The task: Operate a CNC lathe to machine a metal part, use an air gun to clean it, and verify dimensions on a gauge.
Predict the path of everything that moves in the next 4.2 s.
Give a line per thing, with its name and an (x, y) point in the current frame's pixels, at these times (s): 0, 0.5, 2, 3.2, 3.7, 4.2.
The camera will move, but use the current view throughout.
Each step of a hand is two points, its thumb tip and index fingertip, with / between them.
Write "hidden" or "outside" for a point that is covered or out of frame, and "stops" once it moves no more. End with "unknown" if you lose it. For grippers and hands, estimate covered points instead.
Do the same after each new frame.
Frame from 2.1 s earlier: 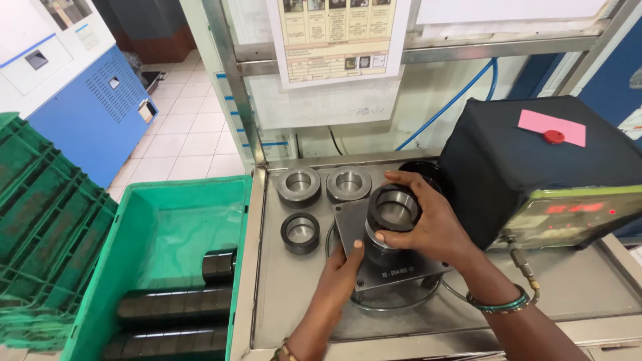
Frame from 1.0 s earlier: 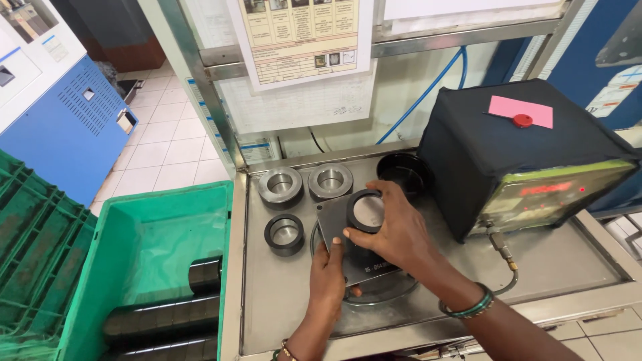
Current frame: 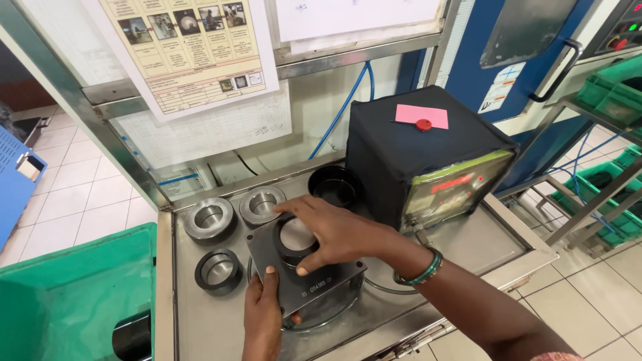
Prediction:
left hand: (269, 267)/(284, 269) (273, 261)/(285, 263) (147, 333)/(127, 353) outside outside/(638, 133) outside/(620, 119)
right hand: (301, 275)/(276, 207) (292, 262)/(290, 207) (454, 304)/(436, 285) outside outside outside

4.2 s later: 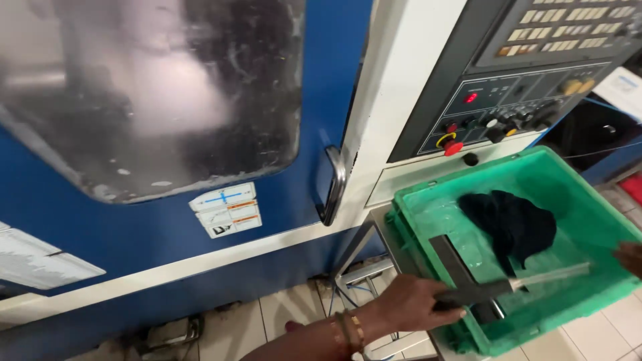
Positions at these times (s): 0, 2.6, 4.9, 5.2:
black air gun with blue hose: (478, 293) (25, 253) hidden (195, 180)
blue sliding lathe door with window: (160, 125) outside outside outside
black metal ring: hidden (109, 114) (143, 98) (154, 83)
black metal ring: hidden hidden (149, 69) (169, 68)
left hand: (457, 320)/(435, 305) (56, 264)/(36, 255) unknown
right hand: (577, 234)/(563, 226) (396, 214)/(380, 201) (167, 53)/(138, 73) (183, 53)/(161, 70)

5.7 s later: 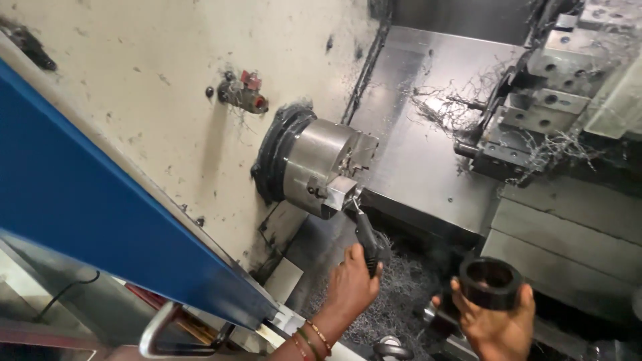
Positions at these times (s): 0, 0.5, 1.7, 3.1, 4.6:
black air gun with blue hose: (367, 239) (364, 260) (336, 198) (337, 159) (360, 276)
black metal ring: (441, 314) (461, 327) (447, 332) (442, 331) (383, 219)
black metal ring: (491, 283) (499, 291) (479, 299) (470, 303) (404, 189)
left hand: (377, 266)/(358, 254) (374, 296)/(355, 278) (360, 213)/(340, 213) (362, 155)/(346, 172) (362, 307)/(346, 286)
right hand: (531, 284)/(483, 264) (542, 295)/(494, 273) (519, 298)/(468, 283) (506, 302)/(459, 288) (432, 186)/(395, 185)

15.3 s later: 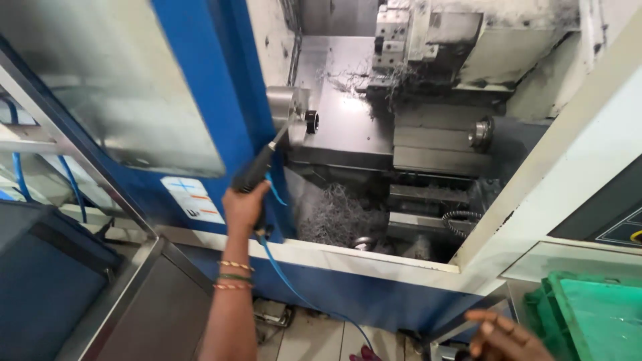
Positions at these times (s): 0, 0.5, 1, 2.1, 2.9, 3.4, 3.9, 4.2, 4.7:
black air gun with blue hose: (256, 169) (425, 219) (547, 251) (259, 267) (392, 344) (392, 354) (389, 328) (382, 341) (404, 328)
blue sliding lathe door with window: (140, 110) (270, 90) (362, 109) (313, 153) stops
black metal ring: hidden hidden hidden (273, 324) (263, 274) (277, 286) (269, 284) (270, 284) (268, 291)
left hand: (267, 184)/(254, 180) (426, 241)/(417, 230) (535, 274)/(521, 249) (273, 285)/(274, 268) (272, 248)/(279, 254) (289, 251)/(290, 261) (286, 254)/(293, 254) (288, 255)/(293, 256) (278, 261)/(288, 258)

